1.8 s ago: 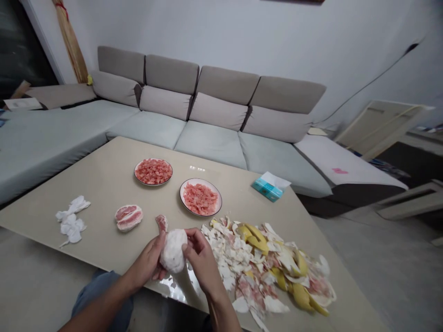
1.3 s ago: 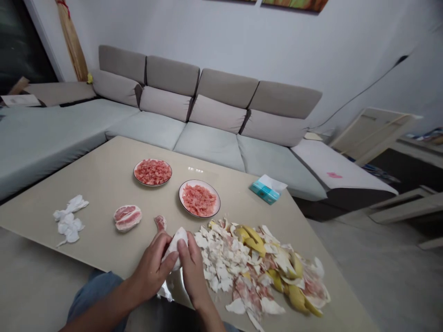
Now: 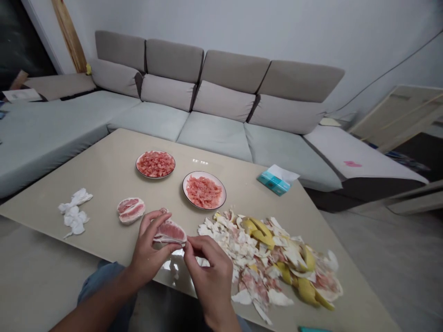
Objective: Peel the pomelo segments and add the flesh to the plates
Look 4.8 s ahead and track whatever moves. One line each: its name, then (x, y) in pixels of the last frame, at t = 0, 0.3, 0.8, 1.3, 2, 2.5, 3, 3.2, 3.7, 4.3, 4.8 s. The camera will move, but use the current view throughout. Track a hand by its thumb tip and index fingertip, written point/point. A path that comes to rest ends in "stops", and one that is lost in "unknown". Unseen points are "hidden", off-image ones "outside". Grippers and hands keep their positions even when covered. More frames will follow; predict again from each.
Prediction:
pomelo chunk with white pith: (170, 233) (170, 234) (170, 235) (170, 235) (174, 240) (173, 239) (168, 241) (168, 240) (168, 236) (172, 243) (173, 246)
scrap of white pith: hidden hidden hidden hidden hidden hidden (187, 244) (192, 244) (242, 231) hidden hidden
left hand: (176, 239)/(171, 216) (180, 241)/(169, 218) (176, 240)/(171, 223) (179, 242)/(169, 220) (179, 239)/(185, 227) (174, 231)/(182, 227) (166, 221)/(183, 235) (165, 220)/(183, 236) (163, 216)/(182, 229) (172, 230)/(182, 234) (178, 247)/(182, 238)
right hand: (189, 244)/(182, 243) (190, 244)/(186, 246) (188, 244)/(181, 242) (186, 242)/(188, 246) (178, 244)/(179, 249) (177, 241)/(180, 247) (197, 233)/(188, 245) (203, 232)/(191, 243) (241, 233)/(239, 226) (180, 246)/(175, 239) (185, 253)/(178, 256)

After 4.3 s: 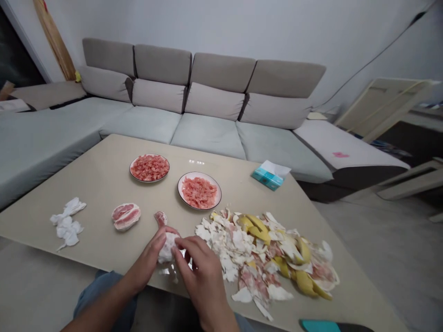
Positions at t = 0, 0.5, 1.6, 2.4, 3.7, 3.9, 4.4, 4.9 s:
pomelo chunk with white pith: (167, 247) (168, 250) (163, 239) (161, 252) (166, 245) (168, 251) (169, 246) (161, 234)
left hand: (167, 233)/(178, 237) (173, 250)/(178, 241) (157, 226)/(172, 222) unknown
right hand: (176, 249)/(171, 242) (181, 256)/(174, 260) (190, 245)/(187, 244) (172, 257)/(167, 254) (180, 253)/(176, 248) (183, 253)/(176, 251) (184, 250)/(186, 252) (232, 234)/(225, 230)

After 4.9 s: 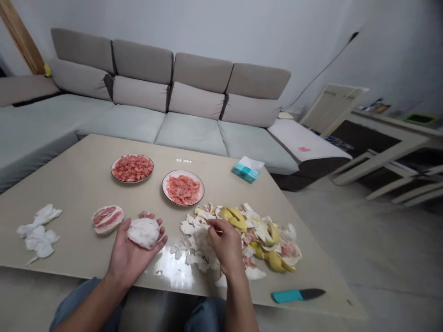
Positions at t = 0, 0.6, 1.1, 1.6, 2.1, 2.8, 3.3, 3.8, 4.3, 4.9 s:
pomelo chunk with white pith: (143, 232) (145, 236) (144, 236) (147, 237) (143, 236) (133, 233) (155, 220) (150, 221) (150, 224) (151, 229)
left hand: (136, 220)/(148, 214) (139, 228)/(148, 215) (141, 233)/(144, 219) (144, 232)/(147, 223) (140, 229)/(146, 222) (131, 230)/(132, 217) (145, 211)/(153, 206) (145, 214)/(150, 211) (142, 214)/(150, 211) (141, 213)/(158, 212)
right hand: (212, 226)/(206, 223) (153, 254)/(147, 251) (154, 254)/(146, 249) (156, 251)/(148, 248) (151, 246)/(146, 251) (146, 242)/(141, 247) (186, 223)/(178, 224) (161, 233)/(154, 228) (169, 225)/(168, 228) (213, 221)/(209, 222)

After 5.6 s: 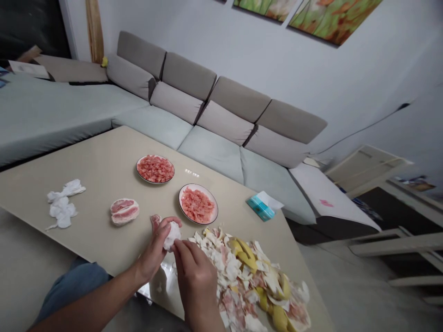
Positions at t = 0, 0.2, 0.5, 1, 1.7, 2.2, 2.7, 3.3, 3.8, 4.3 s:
pomelo chunk with white pith: (172, 235) (170, 233) (171, 235) (170, 235) (173, 244) (176, 249) (177, 250) (177, 268) (190, 258) (190, 258)
right hand: (180, 249)/(175, 241) (177, 247)/(173, 239) (184, 239)/(181, 241) (215, 252)/(213, 260) (177, 257)/(176, 247) (188, 251)/(181, 246) (214, 257)/(211, 258) (178, 263)/(187, 242) (192, 262)/(200, 241) (188, 262)/(190, 241)

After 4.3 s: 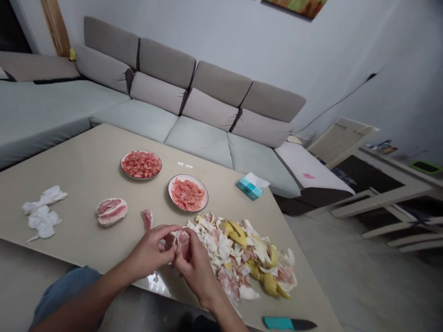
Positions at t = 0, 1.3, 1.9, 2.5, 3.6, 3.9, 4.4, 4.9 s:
pomelo chunk with white pith: (179, 246) (191, 265) (190, 261) (191, 274) (189, 264) (189, 269) (193, 280) (195, 285)
left hand: (177, 247)/(183, 229) (192, 279)/(196, 243) (190, 274)/(193, 238) (184, 287)/(196, 251) (182, 270)/(189, 238) (180, 274)/(191, 246) (183, 286)/(195, 254) (184, 275)/(195, 260)
right hand: (177, 250)/(178, 231) (186, 265)/(188, 256) (182, 257)/(178, 265) (187, 280)/(183, 259) unknown

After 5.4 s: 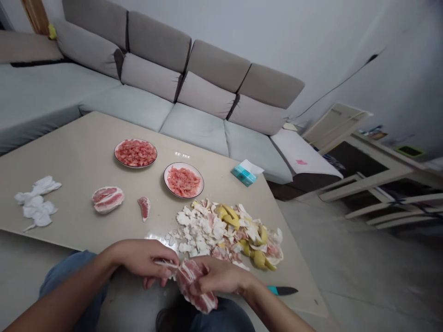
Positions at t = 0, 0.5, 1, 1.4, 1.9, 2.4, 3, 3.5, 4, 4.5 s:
pomelo chunk with white pith: (196, 284) (187, 244) (169, 231) (167, 227) (170, 226) (170, 227) (170, 225) (169, 224) (167, 231) (164, 225)
thin pink pomelo segment: (166, 266) (138, 209) (131, 212) stops
left hand: (173, 277)/(180, 281) (145, 207)/(145, 214) (162, 215)/(166, 207) (172, 240)/(175, 215) (168, 241)/(174, 210) (162, 244)/(177, 212) (171, 242)/(175, 213) (171, 225)/(169, 217) (168, 236)/(172, 226) (164, 231)/(169, 220)
right hand: (196, 294)/(187, 292) (184, 238)/(181, 245) (168, 227)/(164, 226) (176, 219)/(167, 218) (171, 234)/(170, 217) (172, 234)/(171, 219) (173, 230)/(173, 229) (168, 242)/(175, 211) (167, 247)/(169, 213) (163, 239)/(167, 211)

